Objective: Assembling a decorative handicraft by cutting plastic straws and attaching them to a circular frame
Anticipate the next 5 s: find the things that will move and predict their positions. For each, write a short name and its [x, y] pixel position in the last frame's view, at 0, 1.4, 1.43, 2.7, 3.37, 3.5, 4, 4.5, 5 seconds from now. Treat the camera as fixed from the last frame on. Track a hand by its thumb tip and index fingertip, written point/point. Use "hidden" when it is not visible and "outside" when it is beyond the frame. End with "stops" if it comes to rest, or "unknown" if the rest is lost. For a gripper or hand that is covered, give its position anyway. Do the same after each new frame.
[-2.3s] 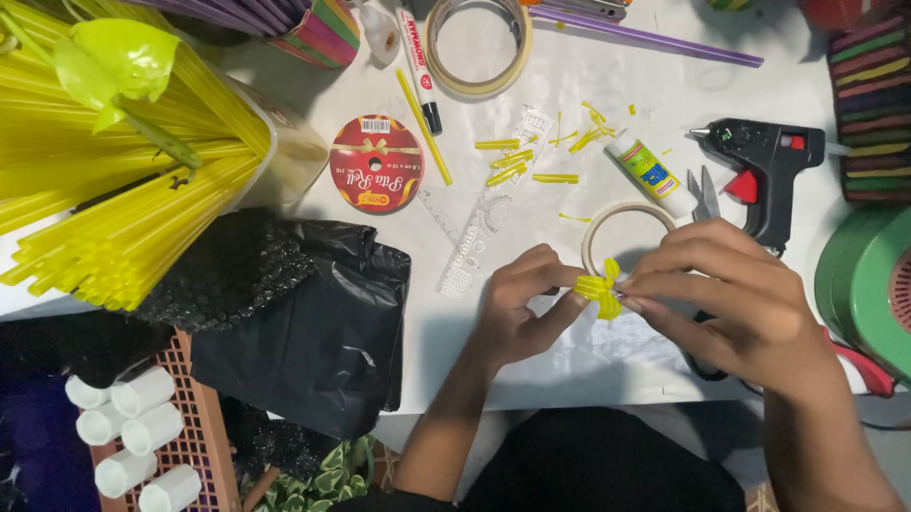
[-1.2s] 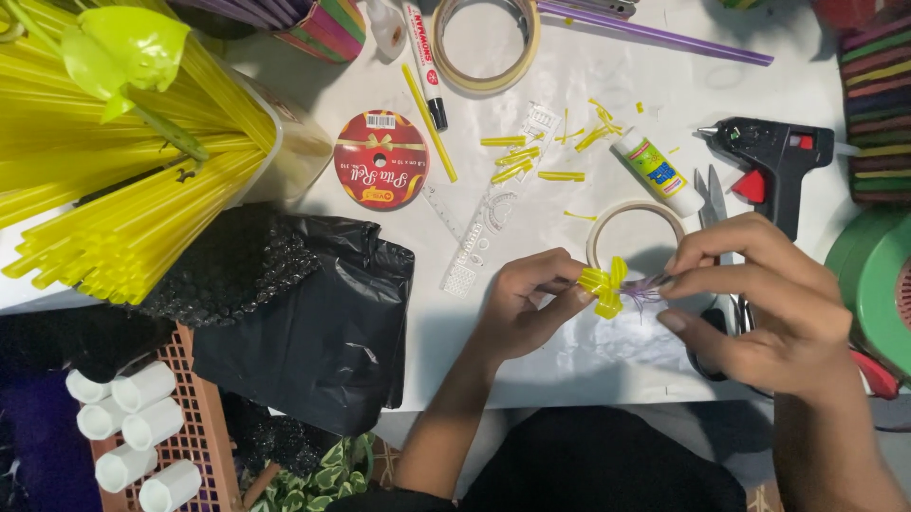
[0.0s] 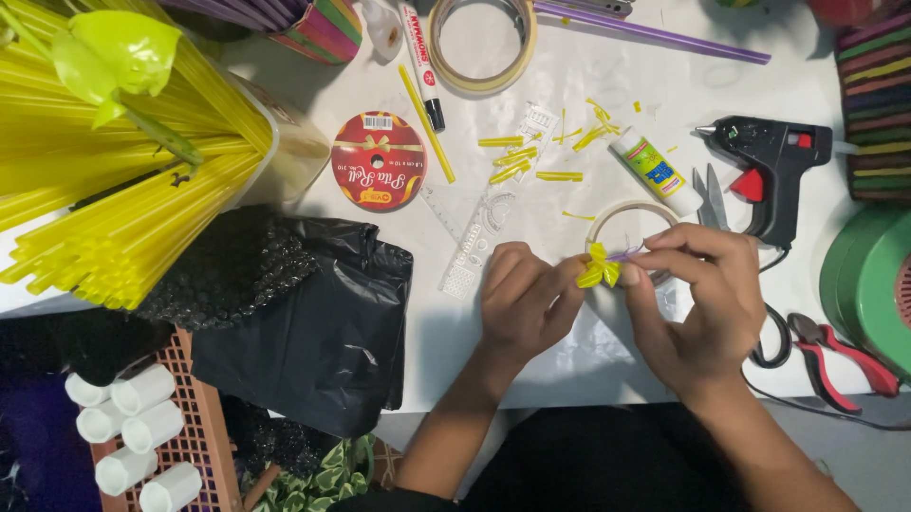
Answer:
left hand: [572, 270]/[584, 263] [579, 274]/[585, 278] [578, 275]/[584, 278] [591, 262]/[594, 265] [585, 266]/[583, 264] [581, 269]/[584, 265] [593, 272]/[592, 269] [592, 270]/[591, 268] [583, 266]/[586, 266]
right hand: [635, 257]/[644, 257] [637, 263]/[644, 262] [637, 264]/[643, 264] [635, 248]/[637, 247] [627, 251]/[618, 252] [625, 265]/[628, 253] [638, 246]/[632, 246] [630, 254]/[628, 252] [645, 260]/[667, 230]

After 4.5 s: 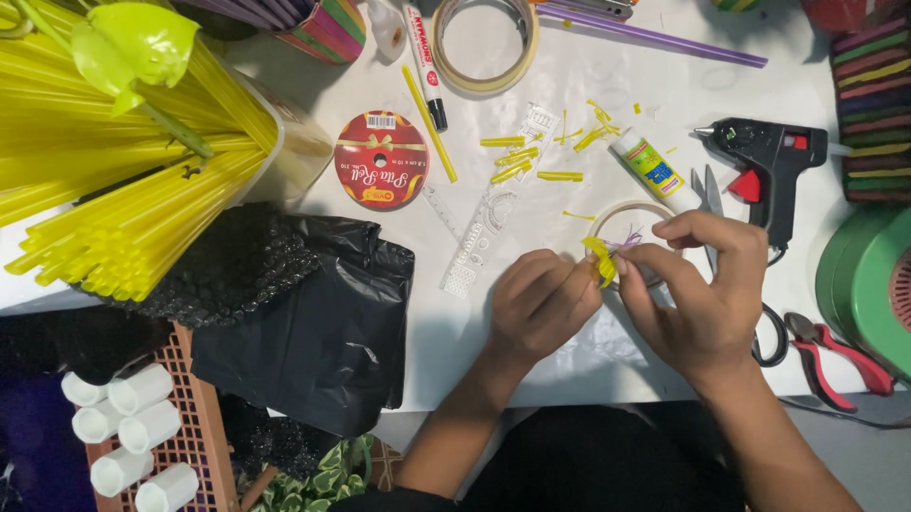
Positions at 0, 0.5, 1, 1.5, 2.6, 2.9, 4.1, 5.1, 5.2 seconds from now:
yellow straw flower with purple center: [602, 260] [603, 257] [604, 257] [602, 255] [595, 253] [591, 254] [602, 288] [563, 236] [570, 237]
left hand: [593, 268]/[593, 266] [584, 264]/[587, 264] [592, 263]/[590, 262] [586, 267]/[589, 261] [578, 267]/[580, 269] [569, 264]/[573, 274] [594, 287]/[609, 281] [570, 257]/[581, 245] [571, 260]/[569, 232]
right hand: [631, 252]/[628, 251] [646, 258]/[668, 228] [634, 241]/[638, 236] [631, 241]/[634, 231] [624, 255]/[625, 250] [616, 268]/[614, 269] [609, 298]/[613, 276] [582, 285]/[578, 277] [586, 283]/[581, 278]

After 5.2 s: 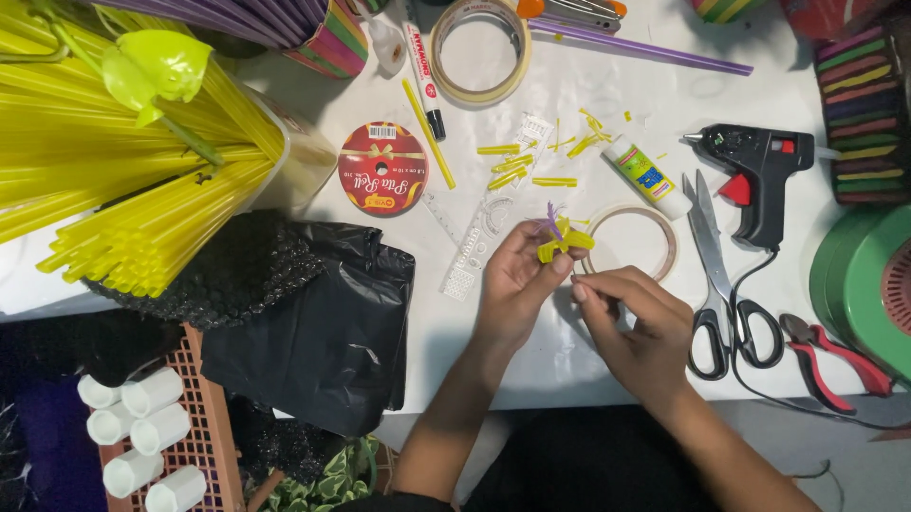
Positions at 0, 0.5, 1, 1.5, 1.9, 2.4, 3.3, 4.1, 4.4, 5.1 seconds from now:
yellow straw flower with purple center: [564, 240] [580, 229] [581, 235] [564, 237] [570, 238] [565, 236] [564, 237] [563, 238] [563, 238] [575, 230]
left hand: [566, 264]/[563, 237] [568, 251]/[574, 261] [567, 245]/[594, 251] [557, 250]/[578, 246] [564, 250]/[578, 241] [563, 243]/[581, 239] [562, 242]/[576, 233] [564, 240]/[576, 232] [560, 240]/[573, 236] [576, 254]/[550, 252]
right hand: [579, 285]/[573, 280] [587, 271]/[583, 267] [579, 269]/[577, 263] [568, 269]/[566, 266] [572, 269]/[571, 263] [567, 267]/[560, 261] [563, 268]/[559, 268] [561, 270]/[556, 267] [560, 268]/[556, 267] [579, 267]/[568, 261]

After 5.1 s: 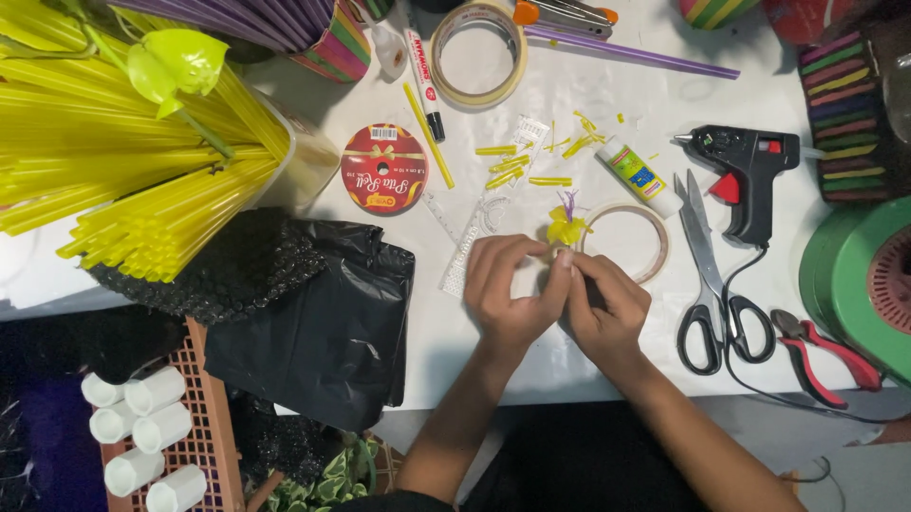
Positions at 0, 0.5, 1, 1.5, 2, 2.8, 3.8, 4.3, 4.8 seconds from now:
yellow straw flower with purple center: [567, 226] [564, 228] [567, 230] [566, 228] [590, 238] [576, 255] [576, 262] [572, 252] [569, 244]
left hand: [567, 249]/[543, 247] [560, 237]/[556, 232] [548, 237]/[559, 237] [548, 242]/[563, 243] [581, 268]/[572, 264] [571, 272]/[562, 251] [575, 279]/[581, 270] [574, 261]/[573, 254] [559, 252]/[560, 248]
right hand: [571, 263]/[561, 257] [563, 264]/[554, 254] [563, 264]/[554, 254] [562, 262]/[553, 253] [584, 270]/[576, 259] [572, 272]/[568, 273] [591, 259]/[594, 265] [583, 258]/[591, 250] [586, 241]/[583, 244]

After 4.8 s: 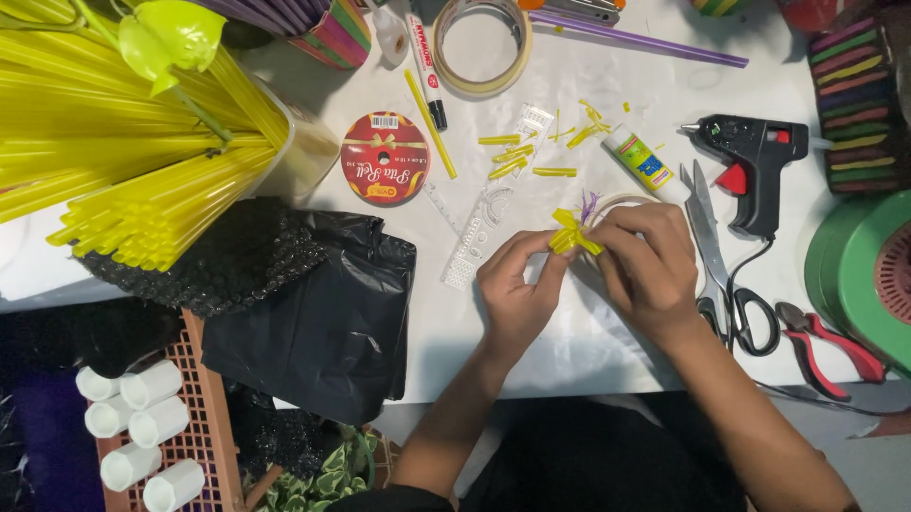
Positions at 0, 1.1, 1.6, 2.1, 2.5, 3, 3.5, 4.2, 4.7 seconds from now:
yellow straw flower with purple center: [575, 233] [573, 235] [567, 237] [595, 256] [606, 269] [604, 264] [598, 259] [597, 255] [588, 245]
left hand: [564, 242]/[566, 237] [560, 240]/[563, 233] [555, 241]/[560, 236] [579, 267]/[582, 253] [587, 271]/[595, 261] [583, 267]/[593, 256] [579, 261]/[588, 250] [581, 261]/[590, 247] [570, 245]/[578, 245]
right hand: [593, 231]/[590, 233] [587, 240]/[585, 237] [581, 248]/[581, 246] [614, 245]/[599, 212] [618, 264]/[608, 238] [605, 257]/[609, 235] [610, 242]/[615, 215] [604, 250]/[609, 235] [602, 252]/[609, 244]

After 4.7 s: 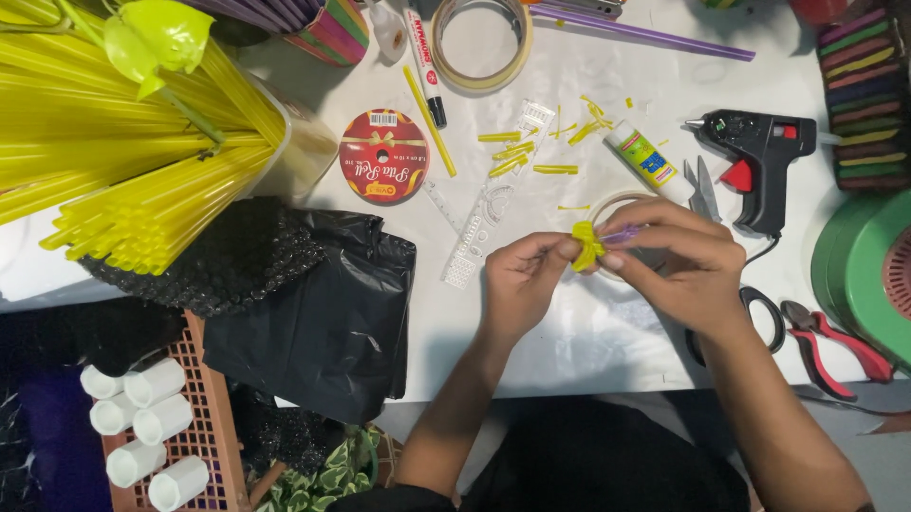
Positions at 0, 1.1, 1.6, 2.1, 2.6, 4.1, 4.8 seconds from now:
yellow straw flower with purple center: [589, 245] [583, 245] [584, 241] [601, 262] [609, 281] [611, 284] [590, 288]
left hand: [571, 244]/[579, 244] [575, 246]/[584, 246] [573, 247]/[583, 248] [593, 270]/[603, 262] [601, 283]/[613, 286] [601, 286]/[610, 285] [583, 289]/[588, 276]
right hand: [603, 252]/[611, 244] [595, 251]/[596, 250] [618, 245]/[609, 237] [620, 263]/[619, 251] [631, 278]/[613, 270] [635, 269]/[631, 259] [646, 266]/[626, 252]

